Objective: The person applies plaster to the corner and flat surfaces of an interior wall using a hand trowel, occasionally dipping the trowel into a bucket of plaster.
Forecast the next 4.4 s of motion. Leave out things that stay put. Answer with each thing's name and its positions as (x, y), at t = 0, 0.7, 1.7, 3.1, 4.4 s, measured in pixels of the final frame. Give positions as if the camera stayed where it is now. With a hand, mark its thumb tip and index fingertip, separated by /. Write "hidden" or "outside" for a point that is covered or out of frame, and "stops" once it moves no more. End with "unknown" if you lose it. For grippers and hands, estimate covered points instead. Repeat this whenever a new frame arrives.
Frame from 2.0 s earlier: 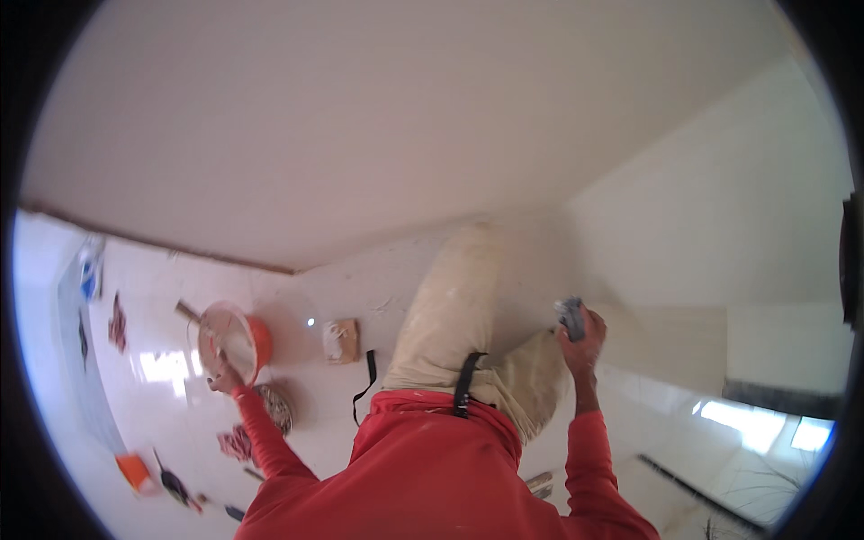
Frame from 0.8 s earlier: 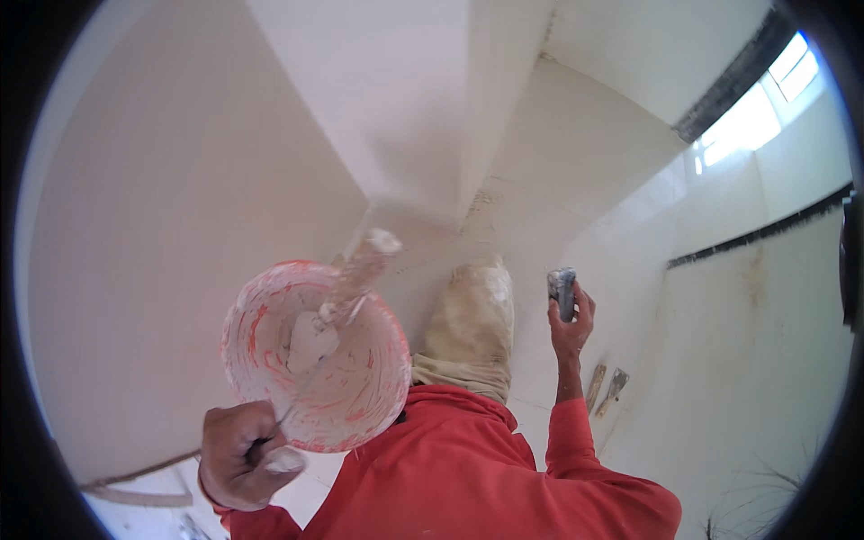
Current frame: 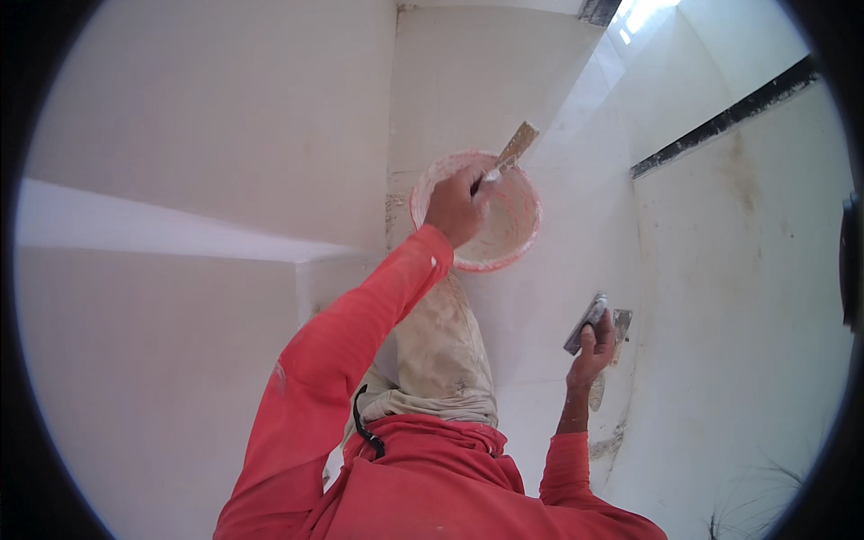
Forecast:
orange plaster bucket: (479, 212) (446, 180) (438, 175) (438, 186) (438, 186)
flat metal hand trowel: (586, 324) (464, 188) (445, 201) (372, 260) (363, 265)
plaster-coated wooden mixing stick: (510, 154) (479, 142) (487, 142) hidden hidden
left hand: (487, 177)/(485, 178) (416, 162)/(390, 137) (414, 254)/(400, 217) (330, 359)/(311, 339) (324, 361)/(308, 342)
right hand: (586, 328)/(602, 309) (478, 194)/(476, 196) (458, 193)/(440, 197) (374, 269)/(380, 254) (370, 275)/(373, 258)

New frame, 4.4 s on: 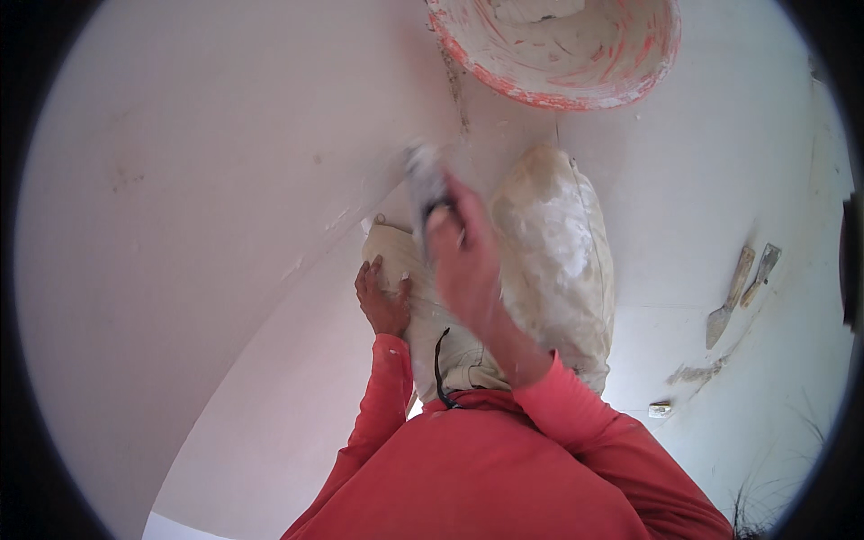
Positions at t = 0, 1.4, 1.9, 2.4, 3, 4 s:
flat metal hand trowel: (427, 192) (452, 139) (358, 215) (274, 325) (260, 307) (362, 224)
right hand: (441, 213)/(443, 171) (456, 144)/(462, 119) (389, 263)/(388, 190) (335, 334)/(305, 252) (323, 332)/(271, 258) (395, 250)/(387, 175)

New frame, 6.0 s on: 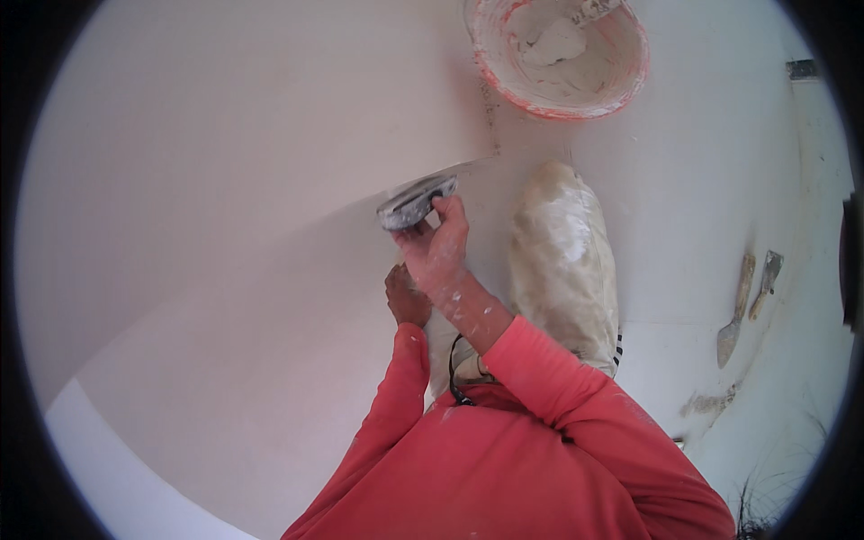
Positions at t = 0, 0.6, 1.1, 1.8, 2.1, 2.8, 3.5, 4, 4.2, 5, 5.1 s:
flat metal hand trowel: (417, 201) (426, 254) (507, 132) (456, 148) (180, 116) (495, 141) (288, 196) (454, 110) (491, 162) (225, 337) (408, 161)
left hand: (430, 281)/(405, 265) (442, 276)/(419, 262) (437, 276)/(417, 263) (436, 275)/(417, 263) (435, 272)/(420, 260) (431, 282)/(414, 270) (433, 275)/(414, 262) (431, 278)/(411, 264) (429, 283)/(410, 270) (411, 291)/(393, 279) (425, 282)/(407, 268)
right hand: (438, 197)/(427, 194) (430, 273)/(438, 206) (512, 155)/(509, 106) (466, 169)/(448, 106) (239, 177)/(114, 67) (501, 162)/(495, 117) (331, 225)/(259, 146) (450, 109)/(458, 61) (486, 155)/(492, 145) (256, 373)/(220, 291) (401, 185)/(418, 144)

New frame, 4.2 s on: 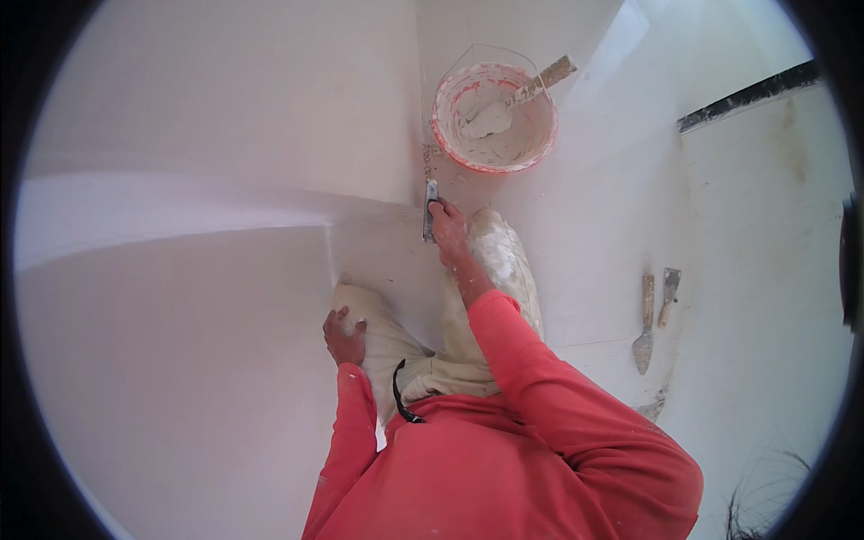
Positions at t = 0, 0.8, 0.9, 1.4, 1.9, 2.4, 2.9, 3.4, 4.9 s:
flat metal hand trowel: (431, 211) (276, 230) (392, 180) (351, 203) (409, 227) (389, 226) (403, 224) (305, 260) (440, 195)
left hand: (362, 322)/(345, 309) (345, 329)/(329, 317) (357, 323)/(341, 309) (357, 327)/(341, 313) (357, 325)/(341, 311) (356, 325)/(340, 311) (357, 325)/(340, 311) (357, 324)/(339, 310) (372, 315)/(355, 305)
right hand: (429, 203)/(431, 198) (282, 282)/(298, 183) (387, 194)/(398, 171) (353, 224)/(375, 184) (424, 225)/(416, 225) (403, 220)/(394, 222) (420, 221)/(409, 222) (339, 241)/(316, 246) (441, 209)/(444, 175)

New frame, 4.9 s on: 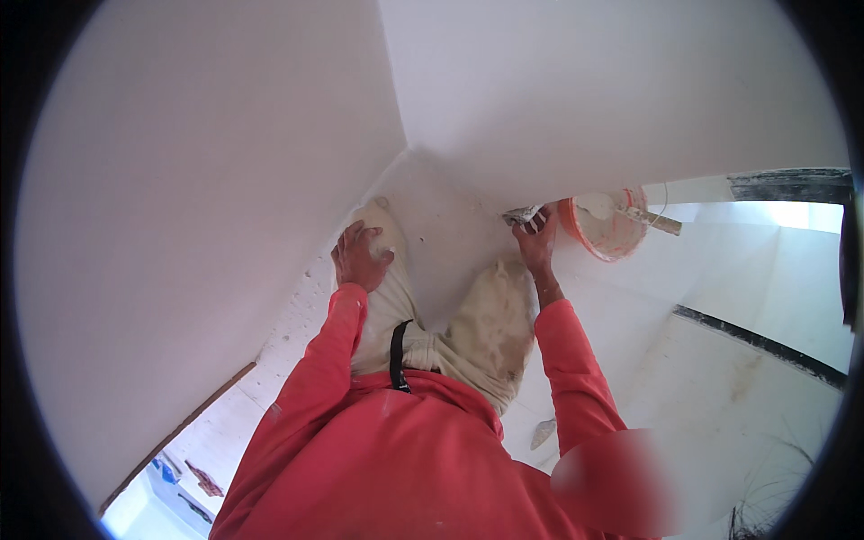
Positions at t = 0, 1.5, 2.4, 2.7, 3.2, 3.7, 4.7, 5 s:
flat metal hand trowel: (522, 215) hidden (735, 105) (583, 201) (568, 178) (566, 189) (565, 199) (603, 210)

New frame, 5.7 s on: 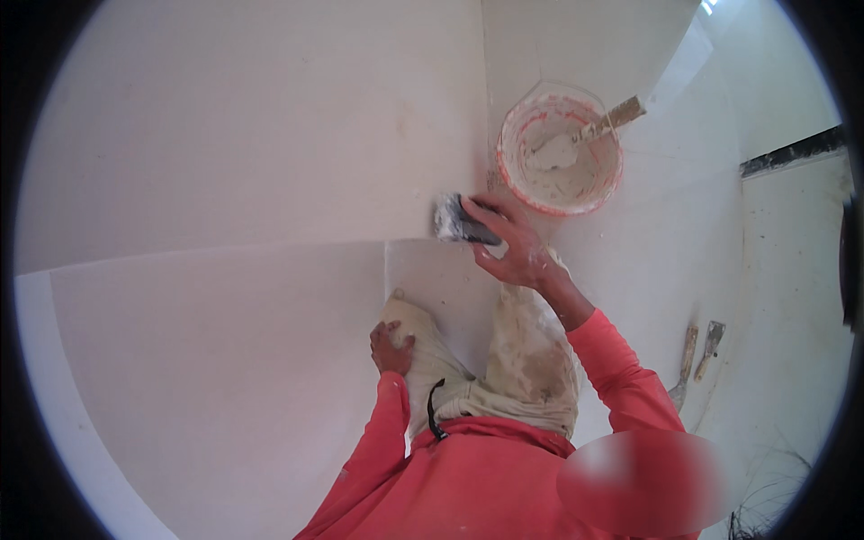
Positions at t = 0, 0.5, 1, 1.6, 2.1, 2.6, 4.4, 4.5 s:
flat metal hand trowel: (466, 219) (442, 213) (377, 201) (317, 161) (468, 213) (499, 242) (490, 228) (491, 223)
right hand: (479, 243)/(464, 200) (463, 242)/(446, 192) (416, 241)/(379, 174) (362, 199)/(311, 116) (473, 234)/(476, 175) (501, 251)/(505, 208) (493, 237)/(493, 204) (495, 232)/(495, 196)

